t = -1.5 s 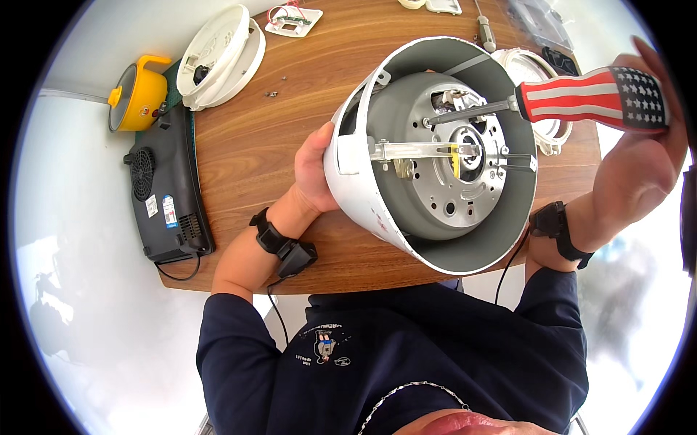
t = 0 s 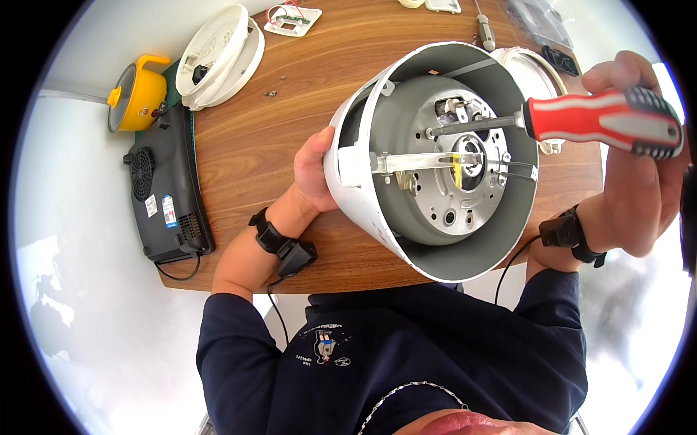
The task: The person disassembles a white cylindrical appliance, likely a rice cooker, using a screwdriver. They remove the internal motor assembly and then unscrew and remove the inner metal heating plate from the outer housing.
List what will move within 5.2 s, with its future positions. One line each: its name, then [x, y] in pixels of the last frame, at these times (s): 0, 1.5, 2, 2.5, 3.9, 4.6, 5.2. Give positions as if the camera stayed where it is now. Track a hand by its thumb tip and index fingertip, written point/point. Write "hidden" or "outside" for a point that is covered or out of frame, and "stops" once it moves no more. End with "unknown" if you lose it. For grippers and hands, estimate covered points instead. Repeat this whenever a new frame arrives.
flag-pattern screwdriver: [572, 120] [568, 101] [575, 103] [636, 177] hidden hidden hidden
round metal heating plate with lever assembly: [465, 159] [467, 158] [467, 157] [472, 156] [483, 165] [483, 166] [482, 158]
small metal screw: [429, 134] [430, 131] [432, 133] [438, 128] [443, 134] [446, 128] [445, 124]
left hand: [309, 126]/[369, 114] [308, 125]/[371, 112] [309, 128]/[370, 115] [324, 125]/[385, 115] [342, 122]/[403, 112] stops

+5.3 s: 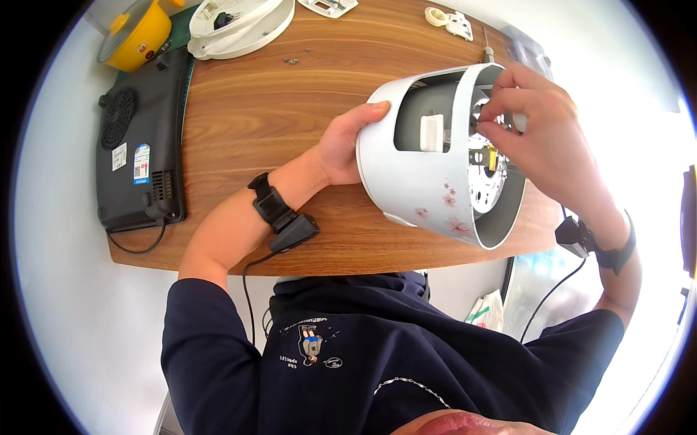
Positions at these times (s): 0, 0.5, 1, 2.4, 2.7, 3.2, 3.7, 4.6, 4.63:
flag-pattern screwdriver: hidden hidden hidden hidden [523, 132] [519, 140] [540, 57] hidden hidden
round metal heating plate with lever assembly: [490, 158] [488, 162] [487, 167] [489, 172] [487, 173] [490, 178] [492, 165] [491, 172] [492, 171]
left hand: [383, 99]/[424, 106] [380, 99]/[423, 108] [382, 103]/[425, 108] [380, 101]/[424, 109] [379, 102]/[424, 109] [382, 102]/[427, 111] [387, 103]/[430, 115] [375, 127]/[417, 138] [375, 127]/[417, 138]
right hand: [490, 126]/[492, 122] [494, 132]/[496, 131] [489, 138]/[490, 131] [487, 135]/[489, 128] [487, 133]/[490, 125] [493, 136]/[496, 131] [512, 36]/[509, 31] [463, 54]/[462, 52] [464, 55]/[463, 53]

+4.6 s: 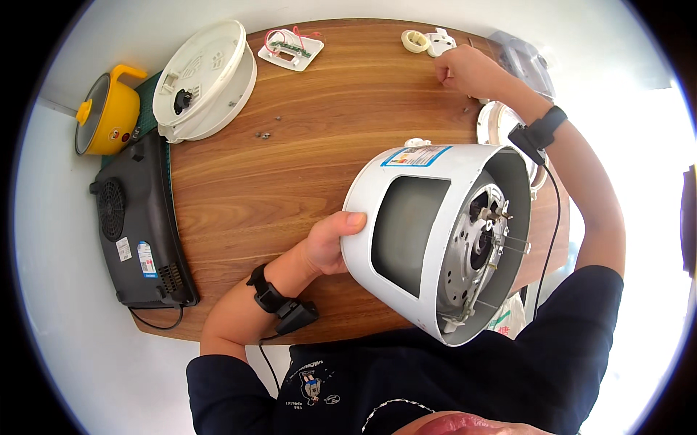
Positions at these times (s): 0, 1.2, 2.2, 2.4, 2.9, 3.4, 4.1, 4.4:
white rice cooker housing: [438, 236] [436, 228] [440, 225] [438, 226] [440, 227] [439, 226] [440, 220] [442, 217]
flag-pattern screwdriver: hidden [548, 158] [535, 168] [554, 200] stops
round metal heating plate with lever assembly: [484, 239] [454, 227] [458, 220] [459, 221] [463, 221] [474, 232] [482, 233] [484, 242]
left hand: [354, 216]/[404, 205] [326, 199]/[383, 191] [319, 197]/[383, 184] [321, 198]/[383, 182] [318, 197]/[390, 181] [334, 199]/[393, 185] [354, 204]/[400, 190] [351, 203]/[397, 191]
right hand: [450, 80]/[448, 77] [566, 147]/[562, 141] [536, 148]/[538, 139] [561, 166]/[569, 156] [491, 298]/[481, 296] [482, 300]/[477, 299] [506, 268]/[509, 275] [496, 265]/[512, 262]

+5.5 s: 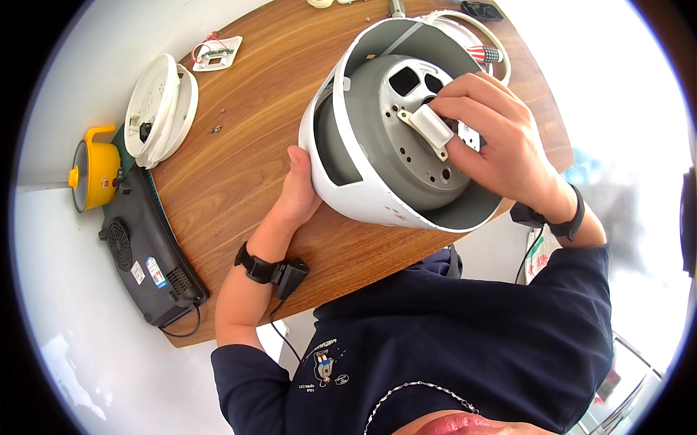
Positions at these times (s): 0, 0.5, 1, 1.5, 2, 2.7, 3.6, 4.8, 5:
white rice cooker housing: [399, 126] [395, 123] [395, 121] [400, 123] [400, 124] [412, 122] [438, 142] [289, 56] [229, 53]
round metal heating plate with lever assembly: [433, 127] [428, 133] [429, 120] [432, 116] [429, 114] [398, 141] stops
left hand: [287, 144]/[343, 119] [286, 130]/[340, 114] [286, 128]/[339, 110] [290, 135]/[340, 114] [289, 136]/[341, 114] [286, 129]/[337, 114] [302, 166]/[374, 131] [161, 113]/[191, 69] [111, 130]/[124, 84]
right hand: [449, 128]/[436, 109] [445, 155]/[423, 112] [440, 134]/[435, 113] [453, 117]/[461, 115] [436, 129]/[437, 117] [500, 107]/[493, 71] [538, 142]/[536, 79] [444, 95]/[454, 6] [445, 89]/[443, 35]

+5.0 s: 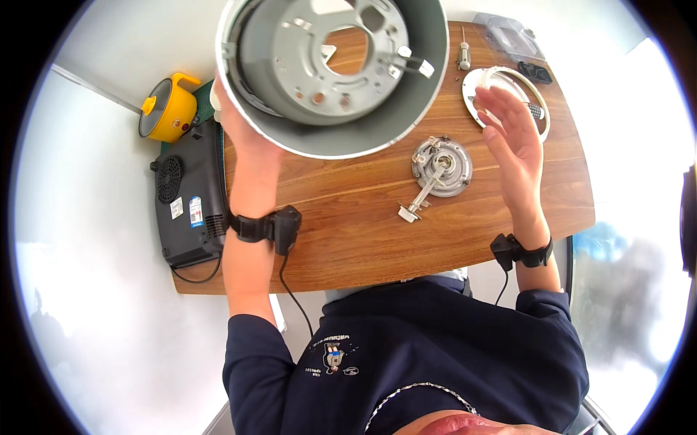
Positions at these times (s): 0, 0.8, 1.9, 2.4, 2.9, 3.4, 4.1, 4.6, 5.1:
white rice cooker housing: [332, 57] [356, 62] [364, 43] [315, 32] [294, 37] [301, 47] [261, 53] [257, 66] [295, 64]
left hand: [220, 74]/[243, 45] [257, 65]/[282, 48] [314, 15]/[312, 34] [231, 40]/[253, 33] [239, 81]/[263, 56] [249, 79]/[271, 55] [198, 56]/[217, 28] [190, 67]/[207, 36] [200, 62]/[214, 33]
right hand: [486, 129]/[492, 86] [479, 132]/[471, 112] [443, 61]/[417, 68] [446, 70]/[420, 72] [441, 74]/[420, 71] [436, 80]/[418, 75] [452, 167]/[440, 145] [444, 184]/[442, 179] [456, 143]/[450, 139]

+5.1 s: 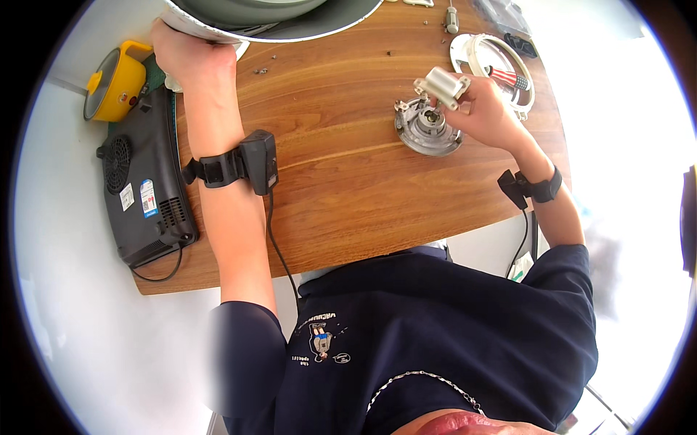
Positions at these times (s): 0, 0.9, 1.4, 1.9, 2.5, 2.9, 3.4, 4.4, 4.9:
white rice cooker housing: [270, 13] [196, 28] [95, 81] [106, 62] [102, 61] [110, 38] outside outside [396, 32]
round metal heating plate with lever assembly: [429, 124] [415, 32] outside [217, 16] [194, 42] [191, 31] stops
gray-handled screwdriver: [451, 16] [451, 16] [451, 16] [451, 16] [451, 16] [451, 16] [451, 16] [475, 4] outside
left hand: [158, 13]/outside [130, 34]/[141, 8] [91, 91]/[94, 72] [99, 98]/[105, 72] [103, 100]/[105, 77] [105, 78]/[114, 51] [181, 8]/outside [180, 4]/outside [364, 52]/[330, 55]
right hand: [448, 106]/[441, 102] [447, 12]/[436, 8] outside [207, 4]/outside [203, 28]/[203, 22] outside [469, 4]/[477, 10] [477, 7]/[470, 1] outside

